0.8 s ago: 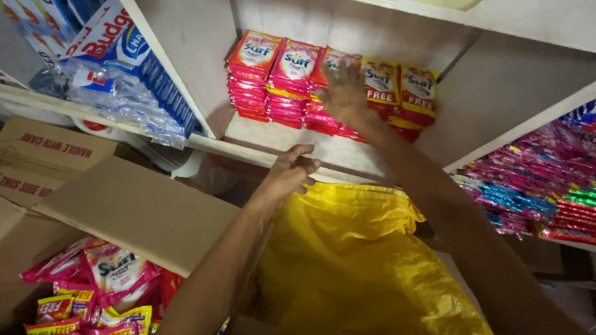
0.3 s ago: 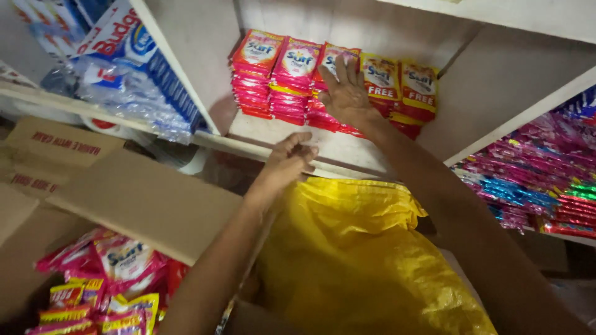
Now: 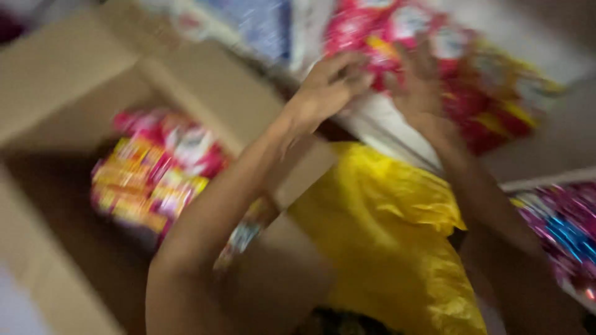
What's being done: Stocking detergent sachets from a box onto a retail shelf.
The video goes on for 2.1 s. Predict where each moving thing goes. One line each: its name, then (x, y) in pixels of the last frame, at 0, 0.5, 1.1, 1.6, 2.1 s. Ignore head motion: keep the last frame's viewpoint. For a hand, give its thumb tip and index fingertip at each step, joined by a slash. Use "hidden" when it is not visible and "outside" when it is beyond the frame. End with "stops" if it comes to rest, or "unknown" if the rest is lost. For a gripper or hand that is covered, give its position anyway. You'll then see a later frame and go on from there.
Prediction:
pink Surf detergent sachet with yellow edge: (173, 197) (173, 197) (173, 197) (178, 237) (169, 240)
left hand: (370, 77)/(369, 63) (189, 144)/(192, 129) (161, 218)/(160, 204) (161, 228)/(157, 223) (159, 227)/(161, 213)
right hand: (390, 78)/(398, 42) (243, 173)/(233, 151) (196, 227)/(179, 214) (201, 225)/(183, 212) (197, 235)/(180, 200)

